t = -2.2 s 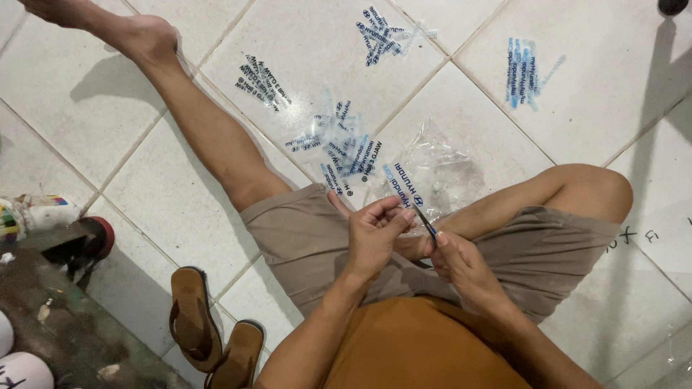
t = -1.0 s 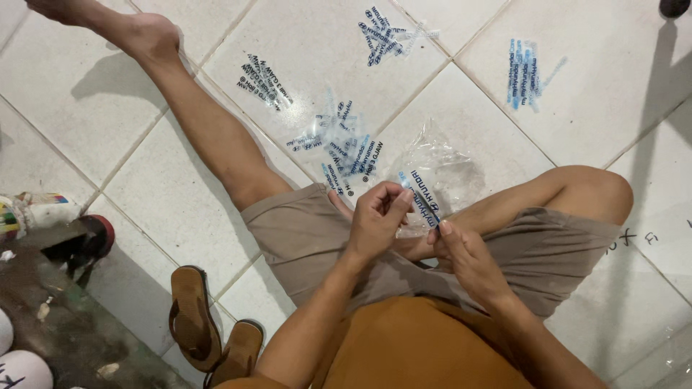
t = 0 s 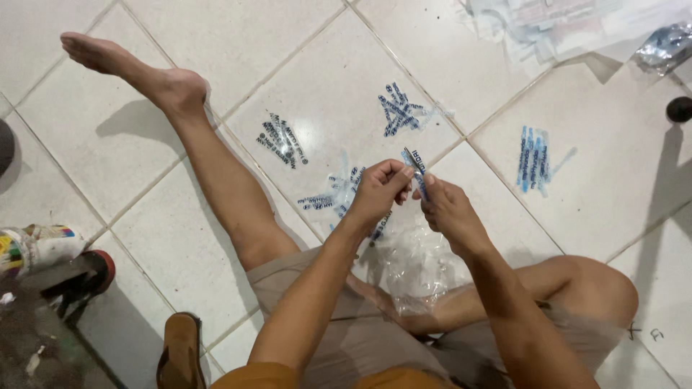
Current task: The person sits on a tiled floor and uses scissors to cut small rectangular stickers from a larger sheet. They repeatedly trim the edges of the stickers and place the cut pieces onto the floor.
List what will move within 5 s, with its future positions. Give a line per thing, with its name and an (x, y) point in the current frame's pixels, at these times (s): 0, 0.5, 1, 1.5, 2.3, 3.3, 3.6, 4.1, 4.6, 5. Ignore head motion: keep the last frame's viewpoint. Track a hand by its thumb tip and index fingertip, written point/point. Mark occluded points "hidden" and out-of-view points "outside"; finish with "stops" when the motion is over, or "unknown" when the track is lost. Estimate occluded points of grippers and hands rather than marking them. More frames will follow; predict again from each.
blue-handled thread snips: (421, 179) (408, 122) (543, 149) (499, 237) (518, 259) (530, 246) (510, 242) (437, 235) (442, 247) (464, 238)
two-line Hyundai sticker: (415, 169) (399, 120) (514, 146) hidden hidden hidden hidden hidden hidden hidden
Hyundai Hall 3 sticker sheet: hidden hidden hidden (372, 222) (372, 222) (360, 194) (361, 197) (388, 256) (397, 286) (409, 275)
left hand: (410, 169)/(412, 176) (397, 124)/(397, 130) (379, 191)/(373, 182) (370, 232)/(359, 216) (380, 231)/(383, 206) (367, 215)/(359, 205) (354, 207)/(355, 210) (379, 277)/(337, 222) (421, 309)/(423, 305) (417, 294)/(418, 302)
right hand: (428, 172)/(414, 198) (410, 118)/(403, 140) (520, 153)/(527, 162) (474, 260)/(490, 244) (496, 272)/(504, 280) (511, 254)/(510, 261) (488, 252)/(487, 256) (414, 255)/(421, 259) (425, 267)/(428, 269) (455, 250)/(443, 230)

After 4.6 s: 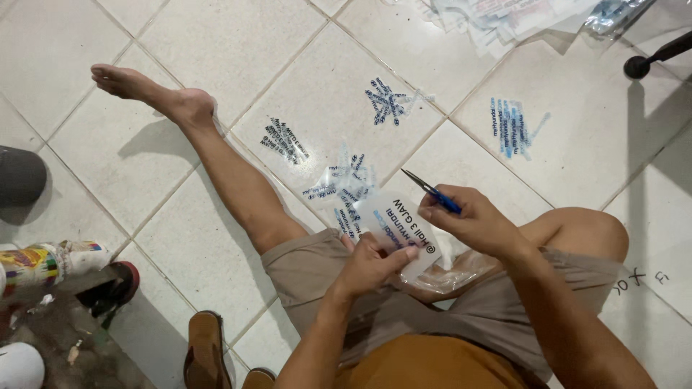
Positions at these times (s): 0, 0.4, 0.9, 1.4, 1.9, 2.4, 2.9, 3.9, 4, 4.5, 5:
blue-handled thread snips: (432, 192) (450, 180) (443, 257) (428, 245) (427, 239) (429, 235) (438, 234) (447, 253) (449, 254) (451, 263) (451, 269)
Hyundai Hall 3 sticker sheet: (396, 227) (407, 224) (379, 209) (383, 218) (384, 220) (391, 228) (393, 229) (405, 231) (405, 230) (412, 233) (420, 247)
left hand: (420, 248)/(423, 248) (417, 243)/(420, 252) (404, 217)/(405, 213) (407, 223)/(402, 217) (409, 226)/(372, 221) (418, 236)/(347, 231) (421, 247)/(385, 214) (439, 239)/(426, 230) (435, 241)/(424, 231) (436, 252)/(429, 237) (440, 269)/(429, 257)
right hand: (420, 212)/(422, 214) (443, 190)/(431, 178) (451, 259)/(426, 267) (438, 252)/(419, 266) (437, 248)/(424, 268) (441, 243)/(422, 261) (450, 243)/(429, 259) (461, 261)/(441, 278) (462, 262)/(443, 281) (465, 270)/(452, 294) (463, 273)/(448, 294)

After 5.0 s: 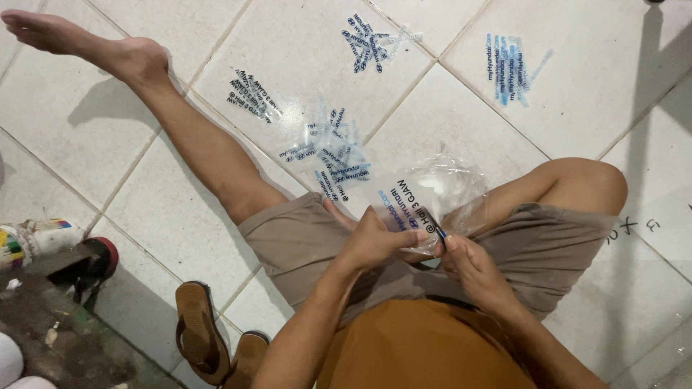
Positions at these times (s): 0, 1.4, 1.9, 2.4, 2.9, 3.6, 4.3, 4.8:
blue-handled thread snips: (439, 231) (444, 205) (451, 223) (439, 230) (436, 235) (436, 229) (458, 200) (447, 230)
Hyundai Hall 3 sticker sheet: (405, 212) (420, 235) (399, 229) (402, 236) (403, 245) (405, 247) (402, 223) (389, 212)
left hand: (426, 233)/(416, 220) (427, 271)/(426, 258) (414, 218)/(411, 214) (415, 221)/(413, 222) (414, 233)/(411, 237) (423, 242)/(413, 246) (361, 231)/(390, 221) (420, 222)/(415, 228)
right hand: (451, 235)/(436, 257) (424, 210)/(428, 221) (464, 224)/(440, 242) (454, 231)/(439, 255) (453, 235)/(444, 264) (447, 228)/(440, 257) (432, 213)/(438, 220) (462, 225)/(443, 253)

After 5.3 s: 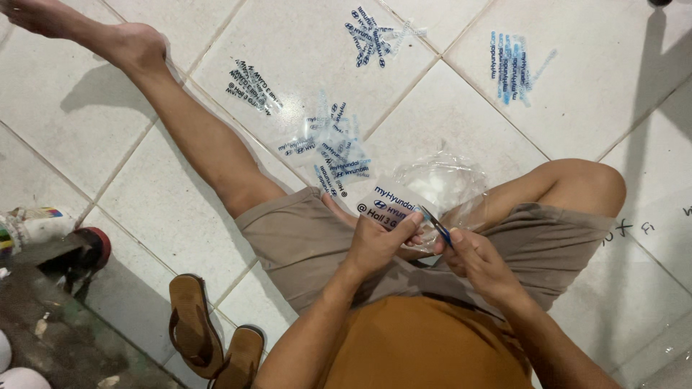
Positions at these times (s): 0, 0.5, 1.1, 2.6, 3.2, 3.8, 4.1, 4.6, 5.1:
blue-handled thread snips: (439, 227) (439, 229) (439, 228) (438, 238) (433, 232) (439, 228) (445, 218) (517, 105) (518, 68)
Hyundai Hall 3 sticker sheet: (393, 210) (397, 211) (410, 220) (387, 194) (400, 198) (415, 209) (423, 200) (502, 91) (504, 69)
left hand: (420, 217)/(419, 227) (424, 224)/(421, 228) (439, 242)/(434, 247) (403, 214)/(399, 223) (415, 220)/(413, 227) (431, 232)/(428, 237) (441, 227)/(436, 232) (513, 121)/(501, 127) (508, 91)/(497, 93)
right hand: (454, 227)/(436, 253) (454, 230)/(441, 258) (451, 229)/(436, 257) (454, 233)/(438, 263) (449, 233)/(435, 259) (448, 226)/(434, 255) (454, 213)/(445, 245) (525, 102)/(505, 127) (521, 64)/(506, 87)

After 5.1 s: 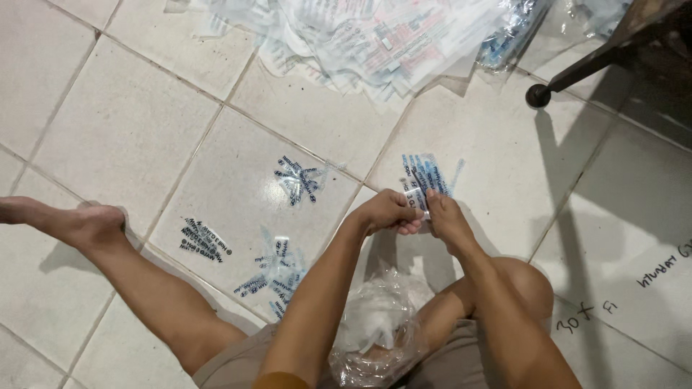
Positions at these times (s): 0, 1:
blue-handled thread snips: (427, 192) (366, 264)
Hyundai Hall 3 sticker sheet: (415, 196) (314, 229)
left hand: (423, 215)/(415, 216) (320, 251)/(325, 250)
right hand: (428, 189)/(422, 209) (377, 263)/(366, 284)

